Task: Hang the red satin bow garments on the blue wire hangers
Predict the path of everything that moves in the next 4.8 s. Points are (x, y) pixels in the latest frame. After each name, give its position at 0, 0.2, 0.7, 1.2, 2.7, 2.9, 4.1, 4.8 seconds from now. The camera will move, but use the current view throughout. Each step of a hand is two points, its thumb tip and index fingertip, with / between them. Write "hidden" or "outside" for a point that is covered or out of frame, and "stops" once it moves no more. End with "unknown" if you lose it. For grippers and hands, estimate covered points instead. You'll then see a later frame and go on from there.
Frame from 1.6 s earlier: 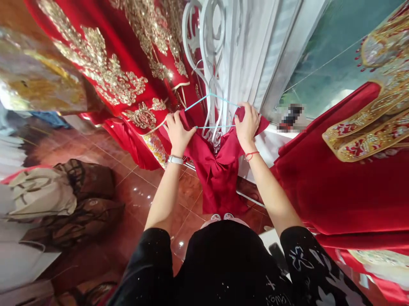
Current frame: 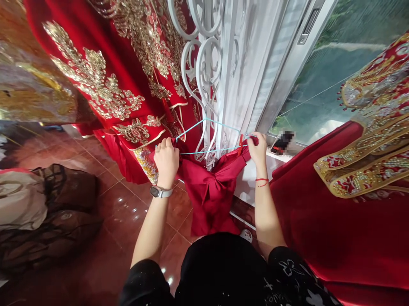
red satin bow dress: (212, 185) (212, 185) (211, 177) (209, 180) (218, 195) (214, 197) (208, 192) (211, 190)
left hand: (173, 148)/(170, 140) (171, 146)/(170, 139) (160, 142)/(162, 136) unknown
right hand: (249, 140)/(248, 136) (241, 142)/(246, 136) (254, 129)/(250, 133) (250, 126)/(246, 131) (239, 146)/(239, 143) (236, 147)/(235, 147) (239, 134)/(248, 134) (225, 140)/(218, 135)

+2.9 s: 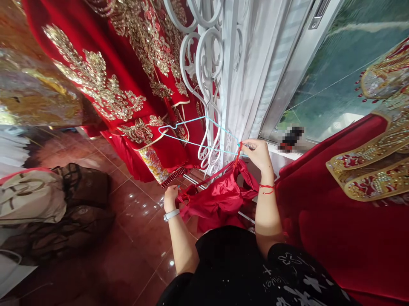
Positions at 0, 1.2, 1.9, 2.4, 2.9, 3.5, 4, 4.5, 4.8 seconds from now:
red satin bow dress: (219, 196) (212, 191) (215, 189) (211, 190) (208, 191) (211, 184) (217, 185) (223, 184) (221, 185)
blue wire hanger: (204, 136) (210, 138) (209, 133) (210, 133) (211, 134) (211, 131) (215, 134) stops
right hand: (241, 147)/(239, 146) (243, 132)/(253, 133) (228, 139)/(222, 134) (186, 153)/(184, 156) (186, 157)/(185, 160) (246, 166)/(254, 158) (265, 154)/(258, 160) (260, 128)/(259, 130) (251, 134)/(249, 135)

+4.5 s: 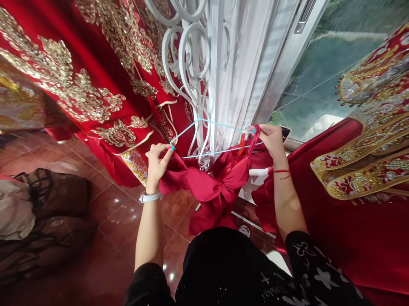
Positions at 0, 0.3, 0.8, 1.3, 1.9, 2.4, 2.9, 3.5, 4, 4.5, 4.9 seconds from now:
red satin bow dress: (214, 185) (213, 186) (209, 185) (207, 181) (209, 181) (215, 181) (213, 182) (209, 180) (204, 184) stops
left hand: (172, 148)/(173, 149) (173, 150)/(173, 152) (166, 165)/(142, 150) (159, 155)/(151, 142) (177, 145)/(174, 142) (176, 144)/(176, 142) (178, 145)/(178, 141) (175, 153)/(164, 133) unknown
right hand: (249, 130)/(249, 132) (241, 136)/(239, 137) (180, 151)/(172, 144) (170, 155)/(167, 153) (249, 148)/(250, 142) (257, 137)/(258, 139) (237, 132)/(241, 135) (245, 163)/(233, 159) unknown

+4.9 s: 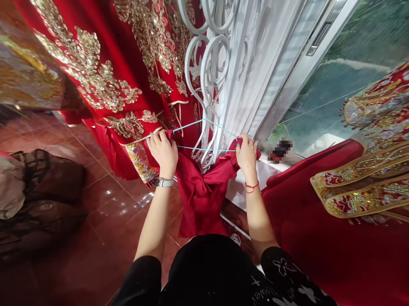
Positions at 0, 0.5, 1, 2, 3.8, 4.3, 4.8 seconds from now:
red satin bow dress: (203, 183) (205, 184) (206, 184) (201, 207) (207, 201) (205, 207) (207, 205)
blue wire hanger: (204, 136) (204, 136) (203, 135) (187, 143) (191, 140) (193, 143) (199, 139)
left hand: (172, 142)/(166, 131) (170, 143)/(164, 130) (168, 142)/(161, 131) (163, 172)/(164, 166) (168, 199)/(170, 196) unknown
right hand: (239, 146)/(236, 139) (241, 147)/(238, 140) (243, 142)/(237, 137) (244, 170)/(245, 177) (231, 152)/(229, 148) (229, 157)/(232, 154) (231, 151)/(233, 151)

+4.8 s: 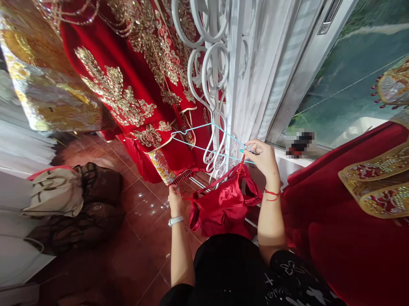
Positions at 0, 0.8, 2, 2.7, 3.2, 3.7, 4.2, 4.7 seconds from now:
red satin bow dress: (222, 204) (219, 196) (216, 193) (218, 189) (225, 189) (229, 190) (223, 187) (220, 184)
blue wire hanger: (210, 140) (214, 141) (219, 138) (215, 141) (217, 141) (220, 142) (214, 138) (214, 138)
right hand: (241, 149)/(244, 149) (247, 139)/(249, 138) (192, 160)/(189, 162) (252, 171)/(256, 172) (279, 145)/(276, 141) (255, 138)/(256, 137) (196, 158)/(190, 150) (191, 157)/(189, 155)

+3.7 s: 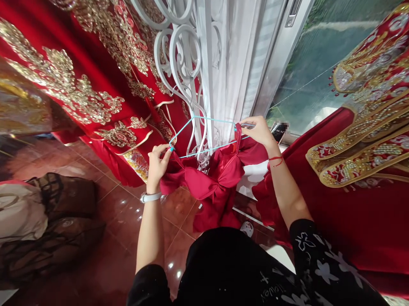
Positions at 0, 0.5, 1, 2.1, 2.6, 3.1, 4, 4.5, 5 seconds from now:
red satin bow dress: (214, 183) (207, 181) (205, 178) (213, 176) (212, 177) (211, 175) (209, 178) (203, 179) (204, 181)
blue wire hanger: (201, 136) (195, 133) (195, 133) (203, 134) (200, 133) (199, 133) (195, 132) stops
left hand: (171, 148)/(173, 149) (165, 165)/(146, 152) (149, 160)/(148, 157) (172, 143)/(173, 139) (174, 146)/(174, 140) (173, 146)/(172, 140) (172, 164)/(154, 151) (165, 140)/(159, 127) (162, 142)/(159, 131)
right hand: (234, 130)/(235, 128) (177, 154)/(170, 147) (172, 155)/(169, 153) (250, 122)/(242, 122) (233, 119)/(227, 121) (234, 126)/(227, 121) (211, 173)/(203, 172) (227, 138)/(222, 132) (232, 139)/(223, 134)

